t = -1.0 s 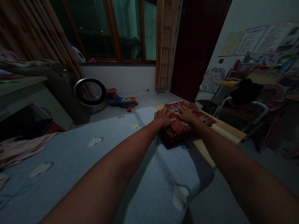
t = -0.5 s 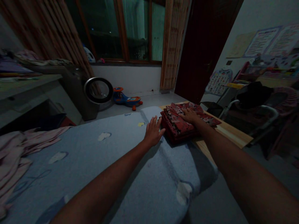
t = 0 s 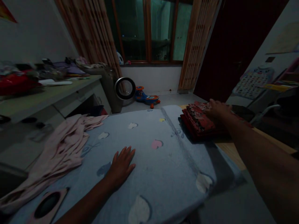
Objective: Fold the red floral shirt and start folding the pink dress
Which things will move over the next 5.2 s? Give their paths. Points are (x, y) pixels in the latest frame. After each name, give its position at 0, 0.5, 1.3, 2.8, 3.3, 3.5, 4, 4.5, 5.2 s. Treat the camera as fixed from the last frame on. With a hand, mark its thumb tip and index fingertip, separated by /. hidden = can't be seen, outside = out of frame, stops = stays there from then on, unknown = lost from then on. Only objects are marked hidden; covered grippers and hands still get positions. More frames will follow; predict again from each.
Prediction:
pink button-up dress: (63, 143) (63, 143) (63, 143) (91, 144) (96, 131) (98, 125) (125, 140) (128, 148) (127, 153)
left hand: (133, 163)/(135, 151) (123, 168)/(123, 158) (86, 163)/(82, 156) (87, 150)/(66, 144) unknown
right hand: (203, 108)/(210, 101) (150, 141)/(149, 136) (146, 147)/(145, 145) (146, 148)/(145, 145) (146, 148)/(145, 144) (146, 148)/(145, 144) (150, 140)/(149, 136) (143, 145)/(144, 141) (156, 138)/(160, 128)

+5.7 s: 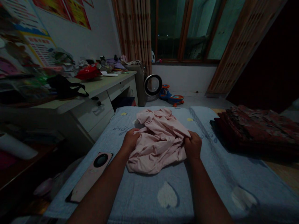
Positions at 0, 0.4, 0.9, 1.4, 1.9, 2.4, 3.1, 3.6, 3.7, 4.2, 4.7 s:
pink button-up dress: (158, 140) (154, 141) (156, 143) (157, 140) (156, 140) (156, 140) (159, 138) (159, 141) (160, 136) (162, 139) (165, 140)
left hand: (140, 134)/(141, 131) (119, 133)/(119, 131) (141, 124)/(135, 112) (138, 117)/(135, 113) (145, 119)/(146, 109) (130, 139)/(128, 131) (158, 156)/(157, 139) (152, 151)/(153, 141) (160, 164)/(160, 141) (150, 141)/(160, 129) (159, 132)/(161, 131)
right hand: (187, 137)/(184, 131) (190, 136)/(187, 137) (181, 126)/(182, 123) (186, 117)/(184, 113) (171, 121)/(167, 112) (185, 134)/(188, 127) (175, 142)/(173, 128) (174, 143)/(172, 141) (167, 147)/(166, 143) (169, 161)/(163, 145) (179, 160)/(179, 142)

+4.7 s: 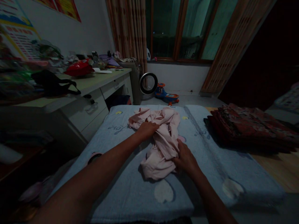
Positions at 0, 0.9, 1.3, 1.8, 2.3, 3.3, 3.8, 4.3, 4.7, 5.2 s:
pink button-up dress: (162, 138) (163, 138) (160, 139) (157, 134) (157, 140) (167, 139) (166, 143) (165, 145) (164, 128) (165, 130)
left hand: (155, 130)/(157, 130) (153, 128)/(151, 115) (151, 133)/(156, 130) (149, 142)/(149, 135) (143, 129)/(138, 124) (157, 156)/(161, 151) (149, 126)/(150, 127) (157, 120)/(152, 113) (143, 109)/(139, 99) (144, 152)/(140, 131)
right hand: (175, 157)/(175, 140) (191, 140)/(193, 124) (182, 136)/(181, 132) unknown

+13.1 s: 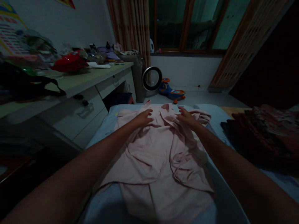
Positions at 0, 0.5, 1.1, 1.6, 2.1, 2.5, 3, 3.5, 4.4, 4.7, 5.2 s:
pink button-up dress: (158, 152) (157, 150) (156, 159) (157, 156) (159, 157) (160, 164) (161, 156) (164, 160) (164, 157) (165, 161) (164, 160)
left hand: (153, 120)/(153, 111) (150, 191)/(157, 176) (148, 199)/(154, 201) outside/(153, 200) (144, 205)/(155, 196) outside/(159, 214) (147, 168)/(150, 159) (158, 166)/(160, 161) (165, 164)/(163, 165) (163, 164)/(160, 163) (159, 162)/(157, 165)
right hand: (176, 117)/(176, 107) (193, 164)/(195, 155) (210, 174)/(206, 170) (199, 184)/(194, 170) (226, 177)/(217, 166) (223, 181)/(215, 173) (190, 151)/(187, 148) (190, 165)/(185, 156) (167, 170)/(168, 169) (174, 189)/(167, 181) (168, 167)/(166, 167)

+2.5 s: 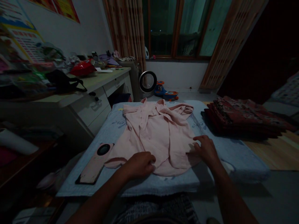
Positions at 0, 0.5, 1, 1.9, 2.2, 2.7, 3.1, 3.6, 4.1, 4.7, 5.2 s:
left hand: (152, 165)/(155, 162) (146, 140)/(148, 135) (153, 137)/(155, 134) (158, 135)/(157, 136) (157, 134)/(155, 135) (154, 134)/(153, 137) (142, 126)/(141, 129) (155, 138)/(155, 139) (150, 132)/(150, 134) (155, 136)/(155, 135) (153, 134)/(153, 133)
right hand: (196, 143)/(192, 140) (176, 130)/(175, 128) (175, 137)/(172, 132) (160, 141)/(161, 141) (164, 144)/(159, 144) (160, 135)/(159, 137) (155, 145)/(153, 142) (157, 140)/(156, 141) (158, 139)/(158, 140) (158, 138)/(158, 139) (158, 140)/(155, 141)

